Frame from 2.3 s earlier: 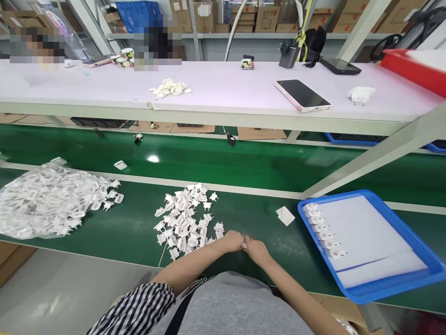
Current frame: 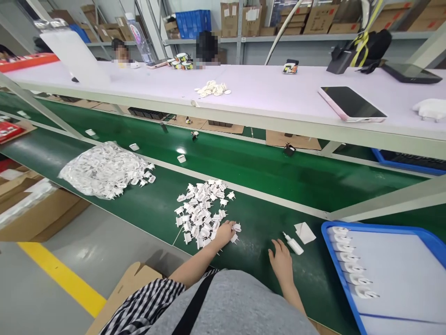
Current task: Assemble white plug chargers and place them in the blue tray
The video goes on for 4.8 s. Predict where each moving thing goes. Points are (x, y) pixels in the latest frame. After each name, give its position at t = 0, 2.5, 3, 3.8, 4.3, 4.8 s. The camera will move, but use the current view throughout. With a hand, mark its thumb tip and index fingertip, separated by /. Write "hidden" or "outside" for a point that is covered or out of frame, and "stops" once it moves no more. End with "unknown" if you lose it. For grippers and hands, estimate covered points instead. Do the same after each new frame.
white charger body: (182, 158) (211, 164) (252, 202) (250, 238) stops
white two-pin plug cap: (236, 227) hidden (269, 237) hidden hidden hidden
left hand: (233, 229)/(235, 224) (211, 171)/(209, 167) (246, 206)/(249, 201) (249, 240)/(252, 234) (247, 241)/(247, 237) (246, 239)/(247, 240)

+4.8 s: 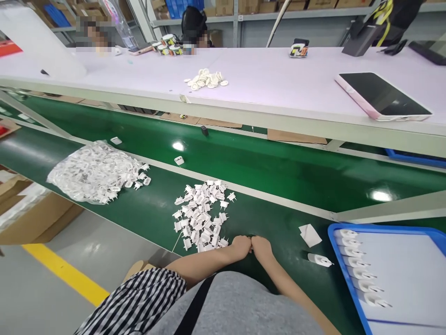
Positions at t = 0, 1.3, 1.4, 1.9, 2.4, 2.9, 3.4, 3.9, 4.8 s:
white charger body: (251, 246) (285, 270) (302, 276) (320, 268) stops
white charger body: (179, 160) (179, 160) (179, 160) (179, 160) (179, 160) (224, 167) (260, 198) (268, 253) (267, 259)
white two-pin plug cap: hidden hidden (225, 206) (231, 223) (264, 252) (276, 244) (283, 239) hidden hidden
left hand: (248, 245)/(250, 245) (240, 228)/(242, 221) (228, 216)/(229, 209) (230, 222)/(235, 217) (265, 246)/(266, 242) (223, 174)/(220, 166) (249, 204)/(252, 198) (258, 256)/(262, 244) (259, 248)/(259, 251)

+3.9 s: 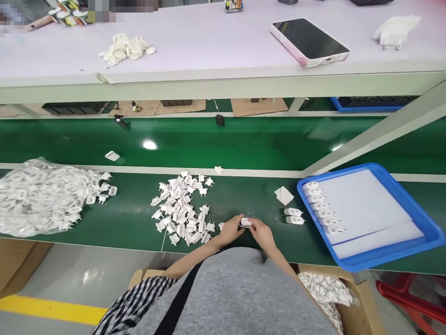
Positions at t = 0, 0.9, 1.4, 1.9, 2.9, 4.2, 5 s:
white charger body: (245, 222) (247, 229) (247, 231) (254, 241) (297, 228) stops
white charger body: (112, 155) (112, 155) (112, 155) (112, 155) (112, 155) (180, 150) (232, 216)
left hand: (242, 228)/(245, 216) (241, 221)/(243, 223) (243, 232)/(245, 230) unknown
right hand: (250, 224)/(246, 220) (249, 221)/(245, 223) (251, 232)/(247, 228) (256, 242)/(250, 237) unknown

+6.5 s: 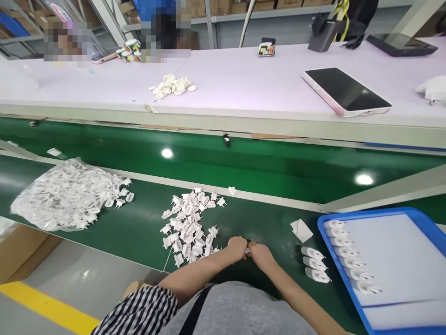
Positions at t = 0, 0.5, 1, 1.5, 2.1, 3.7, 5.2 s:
white plug charger: (311, 252) (311, 252) (311, 252) (311, 252) (311, 252) (317, 252) (392, 305)
white charger body: (314, 263) (314, 263) (314, 263) (314, 263) (314, 263) (320, 262) (402, 319)
white charger body: (317, 275) (317, 275) (317, 275) (317, 275) (317, 275) (322, 273) (406, 334)
white charger body: (247, 250) (250, 252) (250, 253) (299, 304) (322, 289) (332, 286) outside
left hand: (242, 257)/(242, 251) (243, 253)/(245, 253) (244, 251)/(246, 253) (256, 283)/(257, 279) (250, 280)/(252, 276) (320, 290)/(309, 246) (375, 327)/(370, 305)
right hand: (251, 251)/(247, 249) (254, 256)/(248, 250) (255, 254)/(249, 252) (298, 304)/(290, 289) (319, 293)/(323, 288) unknown

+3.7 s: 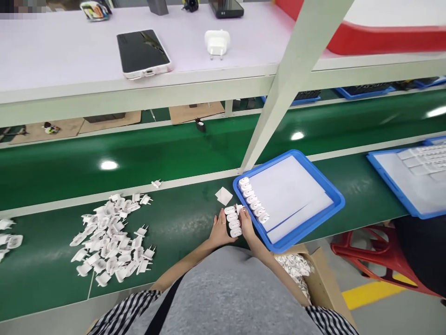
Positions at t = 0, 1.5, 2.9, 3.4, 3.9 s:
white plug charger: (230, 210) (273, 224) (272, 220) stops
white charger body: (232, 217) (278, 230) (275, 227) stops
white charger body: (234, 224) (282, 239) (280, 234) stops
white charger body: (236, 232) (286, 248) (284, 241) stops
left hand: (236, 238)/(224, 208) (270, 243)/(269, 230) (272, 256)/(275, 253) (260, 183)/(257, 179) (256, 178)/(255, 176)

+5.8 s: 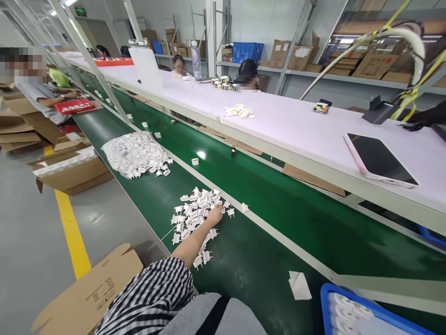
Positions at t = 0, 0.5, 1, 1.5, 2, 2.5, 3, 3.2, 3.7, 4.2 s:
white charger body: (195, 161) (195, 161) (195, 161) (195, 161) (218, 169) (265, 257) (264, 277) (262, 279) (265, 274) (269, 284)
white two-pin plug cap: hidden (279, 277) (253, 205) (235, 220) (276, 266) (280, 265) hidden hidden hidden hidden
left hand: (220, 212)/(223, 208) (234, 261)/(234, 248) (208, 265)/(195, 240) (207, 240)/(199, 224) (216, 175)/(214, 168) (256, 266)/(262, 262) (255, 281)/(259, 273) (255, 282)/(260, 273) (254, 280)/(255, 281) (245, 270)/(248, 253)

